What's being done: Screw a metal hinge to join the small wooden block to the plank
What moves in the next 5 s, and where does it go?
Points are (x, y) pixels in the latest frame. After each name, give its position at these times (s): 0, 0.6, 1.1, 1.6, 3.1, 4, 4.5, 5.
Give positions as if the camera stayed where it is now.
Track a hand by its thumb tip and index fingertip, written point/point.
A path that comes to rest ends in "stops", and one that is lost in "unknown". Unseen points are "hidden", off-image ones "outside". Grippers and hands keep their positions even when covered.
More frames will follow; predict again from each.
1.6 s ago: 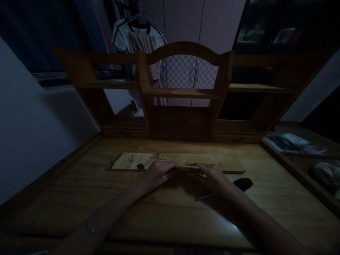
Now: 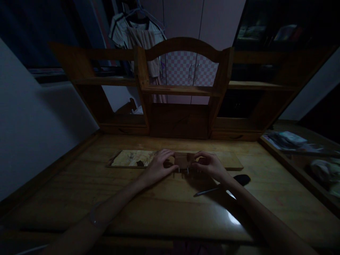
small wooden block with metal hinge: (184, 160) (184, 178) (184, 162) (182, 156) (182, 180) (183, 164) (182, 156) (184, 156)
left hand: (178, 166)/(178, 154) (176, 171)/(185, 161) (178, 164)/(177, 165) (174, 155)/(174, 153) (174, 169)/(178, 161) (178, 167)/(177, 163) (175, 158)/(173, 158) (178, 165)/(174, 160)
right hand: (193, 165)/(194, 160) (194, 174)/(189, 165) (193, 166)/(194, 166) (191, 159)/(192, 163) (195, 171)/(192, 167) (193, 168)/(193, 166) (191, 160)/(192, 163) (191, 166)/(194, 163)

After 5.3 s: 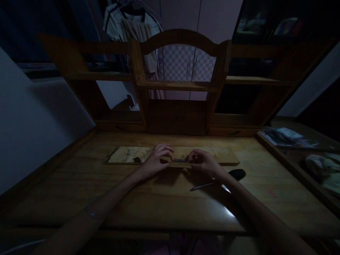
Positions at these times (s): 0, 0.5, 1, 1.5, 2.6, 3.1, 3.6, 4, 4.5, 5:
long wooden plank: (173, 155) (173, 155) (173, 155) (173, 155) (173, 155) (173, 155) (173, 155) (172, 156) (174, 156) (216, 147)
small wooden block with metal hinge: (180, 164) (180, 173) (180, 174) (180, 175) (181, 153) (181, 168) (181, 176) (180, 175) (179, 174) (227, 168)
black and yellow screwdriver: (228, 177) (228, 177) (228, 177) (228, 177) (228, 177) (228, 177) (228, 177) (222, 182) (238, 185) (280, 198)
left hand: (173, 163)/(172, 161) (173, 165)/(175, 159) (173, 165)/(179, 160) (172, 165)/(181, 157) (174, 161)/(171, 156) (174, 164)/(178, 153) (170, 165)/(173, 148) (170, 165)/(172, 147) (170, 164)/(171, 148) (214, 155)/(213, 139)
right hand: (189, 166)/(190, 161) (189, 167)/(189, 161) (188, 167)/(188, 160) (191, 171)/(185, 161) (188, 164)/(190, 156) (190, 168)/(188, 158) (191, 167)/(188, 158) (224, 181)/(219, 174) (241, 188)/(235, 182) (283, 199)/(273, 192)

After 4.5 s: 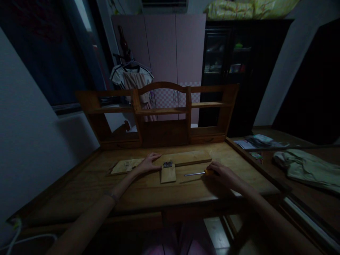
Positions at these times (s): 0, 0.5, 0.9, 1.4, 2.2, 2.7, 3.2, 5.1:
long wooden plank: (164, 161) (193, 149) (206, 152) (209, 151) stops
small wooden block with metal hinge: (168, 174) (201, 163) (217, 162) (222, 161) stops
black and yellow screwdriver: (208, 172) (234, 175) (243, 178) (262, 167) (246, 163) stops
left hand: (161, 168)/(162, 156) (193, 156)/(191, 145) (209, 157)/(206, 148) (214, 155)/(210, 146) (221, 163)/(221, 156) (221, 163)/(223, 154) (216, 164)/(219, 153) (158, 158)/(162, 155)
right hand: (211, 174)/(207, 171) (238, 177)/(232, 173) (246, 180)/(240, 177) (263, 172)/(260, 167) (245, 163)/(250, 165) (246, 163)/(249, 165) (246, 163)/(248, 163) unknown

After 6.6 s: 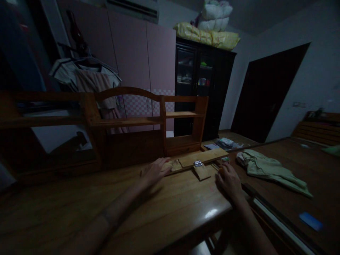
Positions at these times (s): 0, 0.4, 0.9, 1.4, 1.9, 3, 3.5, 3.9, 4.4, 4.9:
long wooden plank: (188, 161) (187, 162) (171, 167) (131, 187) (125, 190) (124, 191) (126, 189) (128, 187) (132, 186) (132, 186)
small wooden block with metal hinge: (202, 172) (202, 172) (187, 179) (147, 201) (142, 204) stops
black and yellow screwdriver: (220, 171) (223, 172) (223, 173) (224, 172) (223, 172) hidden (214, 174) (144, 147) (130, 159) (130, 161)
left hand: (170, 168)/(171, 160) (192, 169)/(187, 157) (175, 174)/(172, 160) (132, 193)/(134, 173) (127, 197)/(130, 177) (137, 187)/(139, 188) (136, 189)/(138, 189) stops
right hand: (221, 174)/(219, 168) (225, 171)/(226, 171) (223, 174)/(227, 174) stops

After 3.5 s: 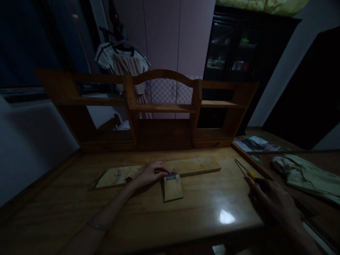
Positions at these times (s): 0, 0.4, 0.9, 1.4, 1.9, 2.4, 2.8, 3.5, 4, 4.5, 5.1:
black and yellow screwdriver: (252, 176) (191, 135) (172, 146) (171, 148) (169, 149) (166, 152) (168, 151) stops
right hand: (255, 184)/(258, 180) (195, 128)/(198, 129) (169, 139)/(174, 140) (169, 141)/(173, 142) (168, 144)/(168, 135) (164, 147)/(166, 140) (164, 142)/(161, 135) (169, 144)/(161, 133) (169, 145)/(160, 134) (169, 146)/(160, 135) (170, 145)/(161, 133)

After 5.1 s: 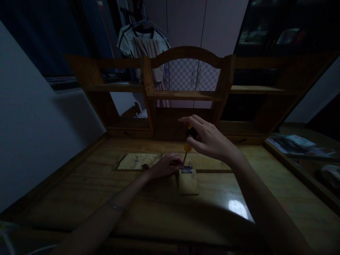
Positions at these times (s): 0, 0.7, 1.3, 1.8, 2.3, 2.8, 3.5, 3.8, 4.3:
right hand: (189, 137)/(180, 122) (185, 133)/(178, 119) (184, 134)/(180, 119) (184, 134)/(181, 118) (180, 136)/(180, 120) stops

